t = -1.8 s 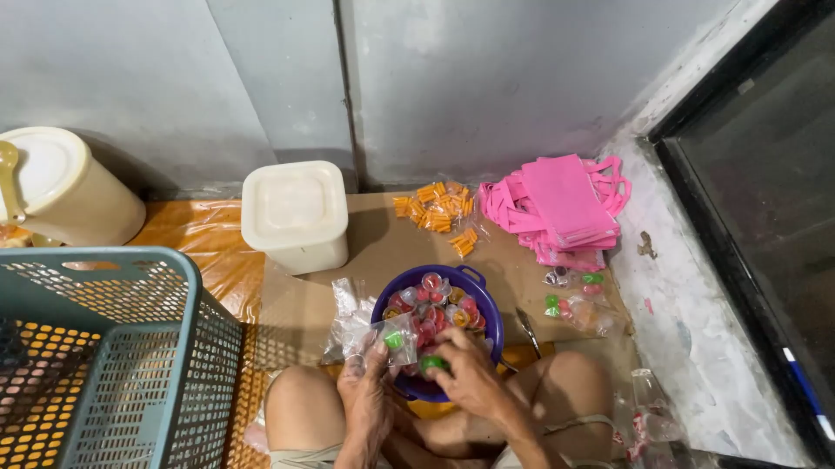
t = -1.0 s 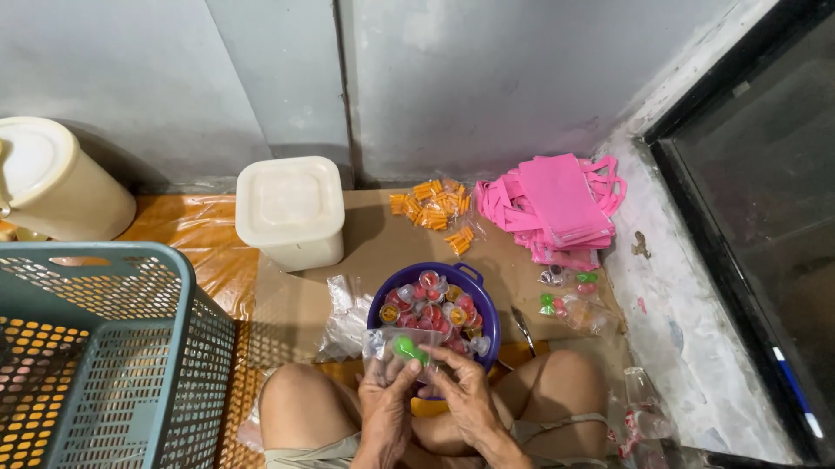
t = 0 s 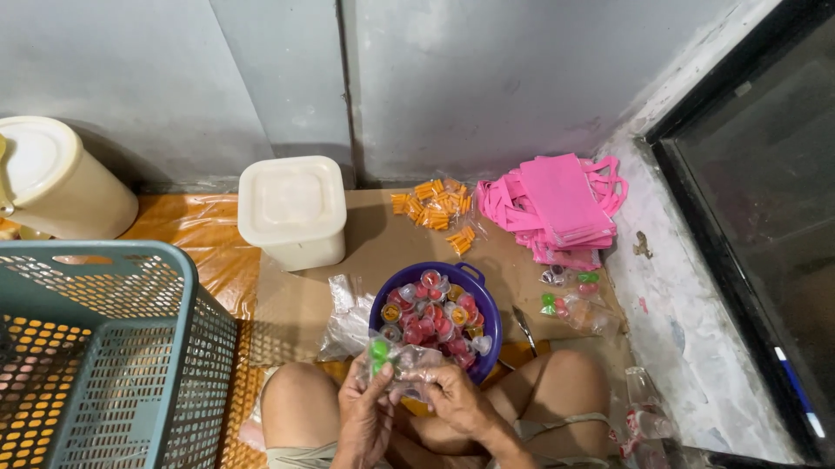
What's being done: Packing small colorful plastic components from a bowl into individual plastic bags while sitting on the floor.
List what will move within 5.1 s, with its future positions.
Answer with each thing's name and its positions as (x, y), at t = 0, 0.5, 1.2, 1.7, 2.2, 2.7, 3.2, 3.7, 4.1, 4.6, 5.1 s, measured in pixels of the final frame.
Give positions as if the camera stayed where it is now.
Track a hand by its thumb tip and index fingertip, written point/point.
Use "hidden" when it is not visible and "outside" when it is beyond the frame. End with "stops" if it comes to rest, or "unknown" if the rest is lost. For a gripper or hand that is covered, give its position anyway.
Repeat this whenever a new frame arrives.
clear plastic zip bag: (402, 365) (390, 356) (385, 365) (365, 368) (354, 371) (362, 363) (382, 362) (387, 361) (393, 359) stops
green jelly cup: (378, 366) (364, 362) (364, 375) (351, 381) (347, 385) (344, 379) (363, 374) (371, 372) (371, 367) (370, 361) (377, 364)
orange jelly cup: (458, 315) (456, 315) (422, 360) (377, 364) (370, 367) (378, 356) (398, 357) (402, 356) (404, 356) (404, 350) (397, 351)
orange jelly cup: (390, 313) (390, 313) (390, 313) (390, 313) (404, 325) (419, 339) (416, 361) (421, 359) (424, 350) (423, 355) (410, 368)
left hand: (392, 368)/(378, 346) (380, 360)/(367, 346) (388, 358)/(369, 360) (379, 371)/(358, 357) (378, 372)/(346, 361) (368, 363)/(350, 359) (387, 360)/(371, 352) (399, 362)/(376, 348) (398, 360)/(380, 342) (391, 360)/(377, 337) (397, 365)/(385, 336)
right hand: (420, 386)/(402, 379) (472, 317)/(460, 300) (432, 368)/(429, 366) (412, 379)/(390, 373) (379, 322)/(388, 303) (421, 352)/(421, 332) (421, 365)/(421, 356) (415, 370)/(415, 352) (427, 357)/(427, 346) (417, 371)/(424, 350) (424, 367)/(414, 360)

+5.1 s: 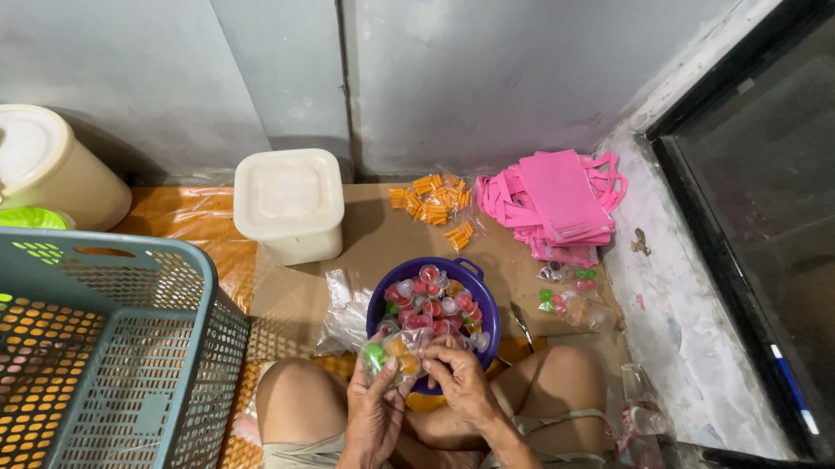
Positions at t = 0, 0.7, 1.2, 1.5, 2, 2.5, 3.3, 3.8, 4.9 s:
clear plastic zip bag: (395, 356) (425, 363) (425, 358) (425, 358) (423, 357) (423, 355) (430, 368) (434, 381) (599, 263)
green jelly cup: (376, 361) (431, 382) (438, 373) (438, 372) hidden hidden hidden hidden hidden
orange jelly cup: (395, 348) (418, 366) (424, 362) (424, 361) hidden hidden hidden hidden hidden
orange jelly cup: (408, 365) (433, 363) (439, 356) (439, 355) hidden hidden hidden hidden hidden
left hand: (395, 362)/(383, 332) (417, 347)/(423, 347) (424, 341)/(426, 342) (424, 339)/(429, 339) (424, 340)/(428, 339) (423, 338)/(411, 329) (417, 349)/(400, 350) (428, 361)/(409, 356) (334, 321)/(333, 307)
right hand: (422, 363)/(413, 357) (440, 344)/(447, 324) (451, 335)/(458, 321) (441, 332)/(451, 320) (433, 329)/(446, 322) (431, 339)/(447, 331) (457, 340)/(469, 327) (470, 361)/(479, 354) (629, 358)/(625, 353)

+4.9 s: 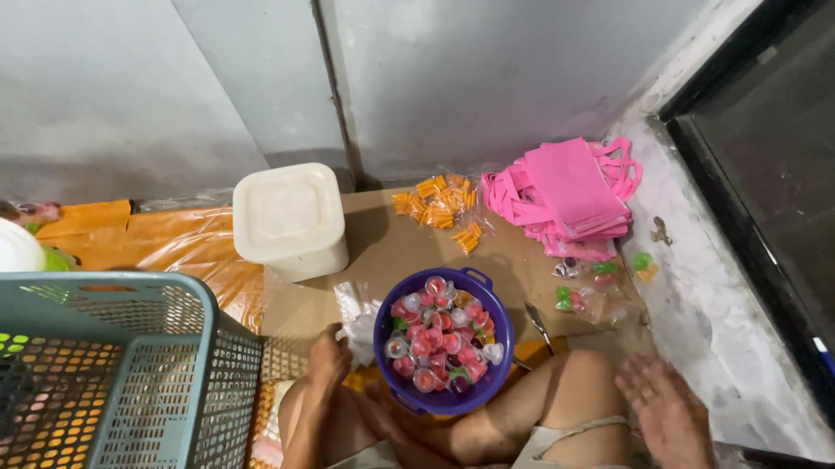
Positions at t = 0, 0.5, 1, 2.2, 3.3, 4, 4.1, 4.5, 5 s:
clear plastic zip bag: hidden hidden (340, 307) (419, 372) (458, 399) (382, 414) (388, 416) (355, 397) (345, 382)
small bunch of clear plastic bags: hidden hidden (359, 316) (402, 414) (356, 339) (347, 335) stops
left hand: (342, 340)/(341, 325) (363, 322)/(359, 323) (357, 325)/(345, 323) (373, 416)/(394, 394) (350, 364)/(343, 341) (414, 430)/(409, 404) (401, 419)/(397, 400) (363, 388)/(359, 384) (372, 375)/(362, 372)
right hand: (655, 367)/(651, 361) (625, 435)/(625, 422) (602, 412)/(610, 405) (426, 380)/(423, 371) (494, 403)/(486, 396) (415, 433)/(423, 437) (421, 418)/(426, 415) (419, 358)/(413, 340) (430, 373)/(431, 359)

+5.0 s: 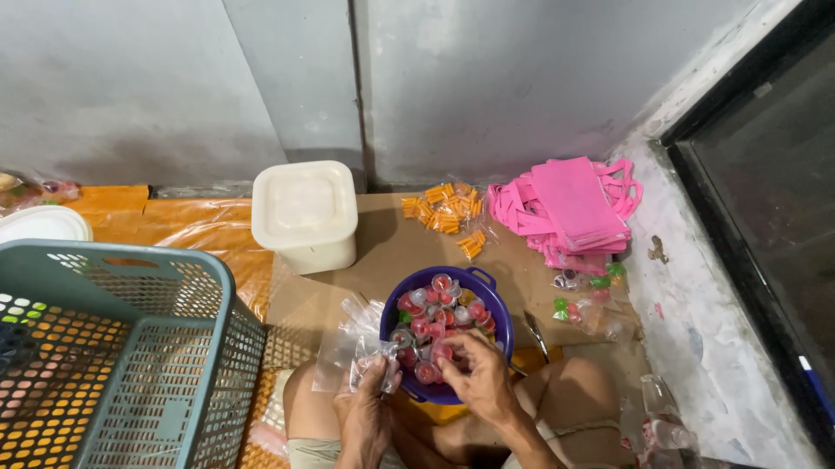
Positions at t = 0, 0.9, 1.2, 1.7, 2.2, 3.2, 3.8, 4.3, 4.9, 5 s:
clear plastic zip bag: (356, 363) (372, 376) (369, 365) (373, 352) (381, 358) (377, 367) (386, 364) (399, 363) (372, 367) (360, 365)
red jelly cup: (441, 353) (377, 372) (381, 365) (387, 355) (383, 352) (365, 358) (370, 355) (384, 354) (358, 362) (349, 360)
red jelly cup: hidden hidden hidden (424, 341) (404, 366) (386, 384) (393, 379) (381, 377) (367, 375) (358, 375)
orange jelly cup: hidden hidden hidden hidden (464, 297) (464, 297) (466, 301) (436, 361) (385, 368) (375, 365)
left hand: (382, 359)/(373, 356) (381, 375)/(363, 352) (371, 371)/(351, 343) (377, 358)/(377, 344) (407, 364)/(411, 346) (376, 367)/(371, 354) (387, 366)/(378, 351) (409, 364)/(391, 351) (385, 370)/(362, 351) (378, 368)/(354, 353)
right hand: (439, 359)/(440, 346) (426, 350)/(424, 338) (419, 336)/(415, 316) (434, 346)/(430, 339) (416, 373)/(412, 366) (441, 330)/(443, 317) (472, 306)/(470, 302) (447, 364)/(446, 360) (434, 356)/(426, 348) (459, 335)/(455, 324)

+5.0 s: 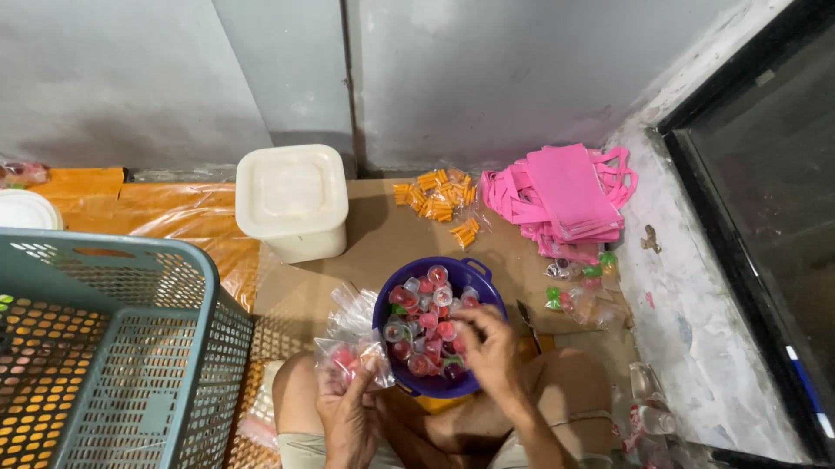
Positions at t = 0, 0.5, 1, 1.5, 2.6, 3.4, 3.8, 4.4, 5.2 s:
clear plastic zip bag: (355, 361) (375, 361) (390, 361) (395, 360) (392, 362) (386, 355) (386, 363) (419, 387) (426, 376)
red jelly cup: (343, 356) (361, 355) (374, 351) (378, 349) (372, 348) (363, 350) (364, 358) (415, 412) hidden
red jelly cup: (352, 371) (368, 373) (381, 371) (383, 370) (379, 368) hidden hidden (429, 405) hidden
orange jelly cup: (370, 361) (387, 357) (400, 356) (403, 352) (399, 351) (390, 350) (390, 359) (414, 387) (421, 381)
orange jelly cup: hidden hidden (446, 348) (422, 361) (406, 368) (398, 366) (398, 375) (433, 383) (436, 379)
left hand: (373, 364)/(348, 348) (386, 368)/(364, 347) (405, 362)/(377, 344) (413, 363)/(382, 344) (402, 370)/(385, 347) (383, 361)/(370, 333) (391, 369)/(378, 344) (407, 383)/(404, 351) (416, 363)/(420, 361)
right hand: (457, 329)/(452, 318) (481, 321)/(484, 326) (460, 345)/(456, 342) (433, 359)/(427, 358) (409, 374)/(409, 366) (414, 369)/(408, 364) (416, 369)/(401, 361) (435, 358)/(441, 340) (437, 355)/(447, 342)

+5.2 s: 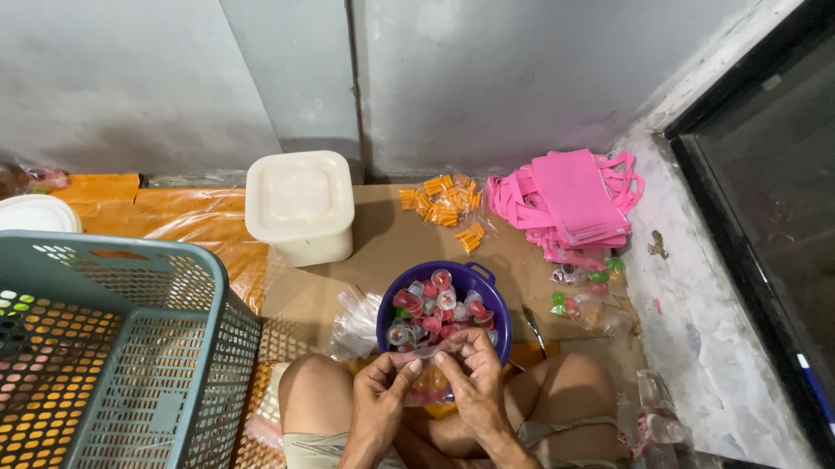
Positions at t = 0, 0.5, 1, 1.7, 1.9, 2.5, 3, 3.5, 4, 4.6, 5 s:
clear plastic zip bag: (428, 375) (428, 379) (438, 389) (450, 399) (450, 399) (457, 402) (468, 402) (584, 331) (615, 291) stops
orange jelly cup: (423, 380) hidden hidden (447, 408) (448, 409) (451, 412) (457, 407) hidden hidden hidden hidden
orange jelly cup: (438, 379) hidden hidden (461, 408) (462, 409) (467, 410) (469, 406) hidden hidden hidden hidden
clear plastic zip bag: hidden hidden hidden hidden hidden hidden hidden hidden (354, 297) (356, 315) (414, 371)
left hand: (418, 362)/(423, 360) (421, 365)/(426, 362) (436, 370)/(427, 354) (428, 390)/(412, 366) (423, 391)/(407, 376) (424, 394)/(404, 380) (440, 372)/(434, 362) (336, 317)/(333, 314) (368, 313)/(368, 299) (359, 326)/(331, 318) (412, 380)/(390, 357)
right hand: (439, 355)/(449, 343) (435, 358)/(446, 342) (449, 368)/(462, 359) (467, 380)/(486, 380) (467, 381)/(486, 382) (472, 382)/(489, 383) (473, 391)/(470, 381) (603, 340)/(602, 336) (590, 400)/(587, 386) (479, 361)/(474, 350) (436, 373)/(444, 362)

